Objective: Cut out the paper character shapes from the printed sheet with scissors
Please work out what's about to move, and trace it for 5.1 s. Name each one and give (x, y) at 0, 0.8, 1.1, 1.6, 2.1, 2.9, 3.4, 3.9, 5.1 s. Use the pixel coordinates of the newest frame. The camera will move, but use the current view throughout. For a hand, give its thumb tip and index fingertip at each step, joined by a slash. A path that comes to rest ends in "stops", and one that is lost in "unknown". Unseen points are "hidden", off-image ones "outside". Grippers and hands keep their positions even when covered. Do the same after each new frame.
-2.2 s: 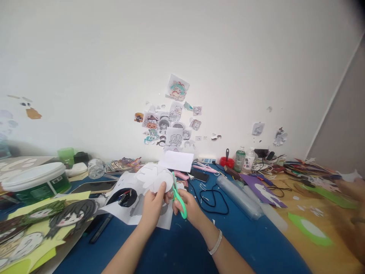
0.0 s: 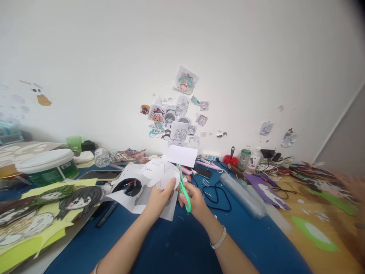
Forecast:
left hand: (175, 179)/(171, 192) (174, 176)/(171, 190) (174, 177)/(169, 190) (174, 177)/(170, 189) (175, 178)/(171, 187) (173, 182)/(169, 191) (173, 184)/(169, 190) (173, 186)/(170, 186) (171, 178)/(172, 182)
right hand: (178, 195)/(177, 191) (177, 196)/(177, 193) (178, 197)/(177, 192) (180, 194)/(175, 195) (181, 194)/(175, 200) (179, 198)/(177, 194) stops

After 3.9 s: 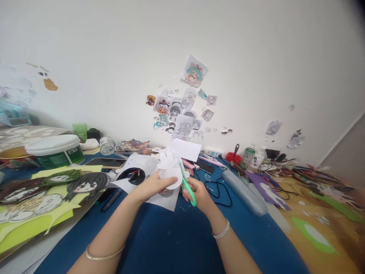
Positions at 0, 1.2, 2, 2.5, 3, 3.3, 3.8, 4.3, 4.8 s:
green-handled scissors: (186, 183) (186, 183) (192, 180) (194, 182) (194, 183) (194, 181) stops
white paper character cutout: (170, 168) (171, 168) (177, 172) (177, 173) (177, 174) (179, 173) (179, 171) (177, 172) (176, 170)
left hand: (177, 178)/(174, 178) (176, 170)/(176, 174) (184, 173)/(180, 182) (182, 175)/(181, 178) (183, 176)/(182, 178) (185, 175)/(184, 179) (187, 173)/(185, 180) (183, 174)/(182, 172) (180, 173)/(178, 178)
right hand: (181, 191)/(179, 187) (182, 190)/(179, 186) (186, 181)/(182, 180) (186, 182)/(184, 183) (187, 186)/(183, 184) (186, 182)/(184, 182) (188, 182)/(184, 179) (186, 184)/(183, 180) (186, 184)/(182, 180)

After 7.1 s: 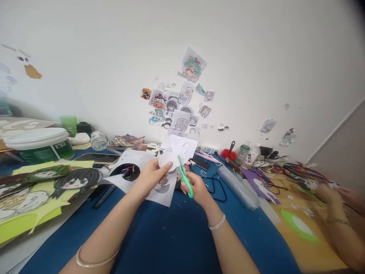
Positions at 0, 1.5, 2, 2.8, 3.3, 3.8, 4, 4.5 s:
white paper character cutout: (176, 154) (178, 161) (179, 161) (178, 159) (178, 161) (178, 163) stops
left hand: (175, 162)/(168, 169) (174, 163)/(163, 172) (177, 166)/(170, 173) stops

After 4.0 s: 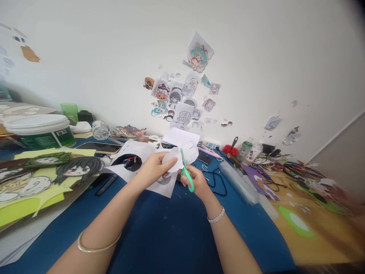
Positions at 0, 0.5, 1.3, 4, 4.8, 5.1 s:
green-handled scissors: (186, 170) (186, 170) (192, 167) hidden (193, 169) (193, 169)
white paper character cutout: (181, 156) (180, 156) (182, 160) (186, 163) stops
left hand: (178, 159)/(173, 169) (177, 159)/(173, 167) (185, 163)/(184, 162) (187, 164)/(180, 180) stops

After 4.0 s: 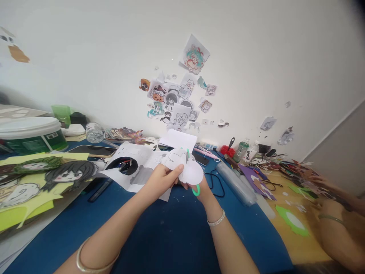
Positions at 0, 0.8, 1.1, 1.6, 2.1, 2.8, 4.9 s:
white paper character cutout: (183, 166) (184, 166) (185, 165) (186, 168) (186, 169) (184, 170) (172, 174)
left hand: (184, 166)/(177, 183) (183, 166)/(173, 184) (183, 166)/(174, 184) (186, 168)/(179, 183) (186, 171)/(177, 184) (181, 166)/(171, 182) (178, 169)/(171, 174)

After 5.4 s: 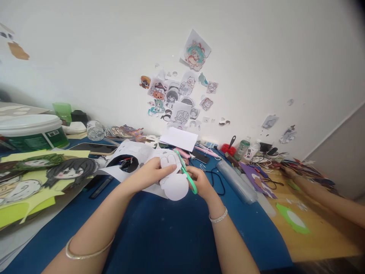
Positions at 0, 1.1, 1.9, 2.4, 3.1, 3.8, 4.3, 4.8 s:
green-handled scissors: (186, 172) (185, 169) (185, 169) (186, 170) (189, 165) (184, 170) stops
white paper character cutout: (170, 174) (170, 165) (170, 164) (169, 165) (174, 157) (171, 157) stops
left hand: (177, 166)/(175, 171) (176, 162)/(176, 162) (176, 163)/(175, 163) (176, 163)/(175, 164) (181, 164)/(184, 164) (180, 160)/(173, 172) (179, 162)/(173, 171) (177, 165)/(169, 175)
right hand: (181, 178)/(177, 174) (180, 175)/(179, 171) (181, 175)/(179, 172) (181, 175)/(179, 173) (184, 169)/(182, 167) (180, 176)/(177, 172) (180, 177)/(177, 173) (179, 178)/(176, 175)

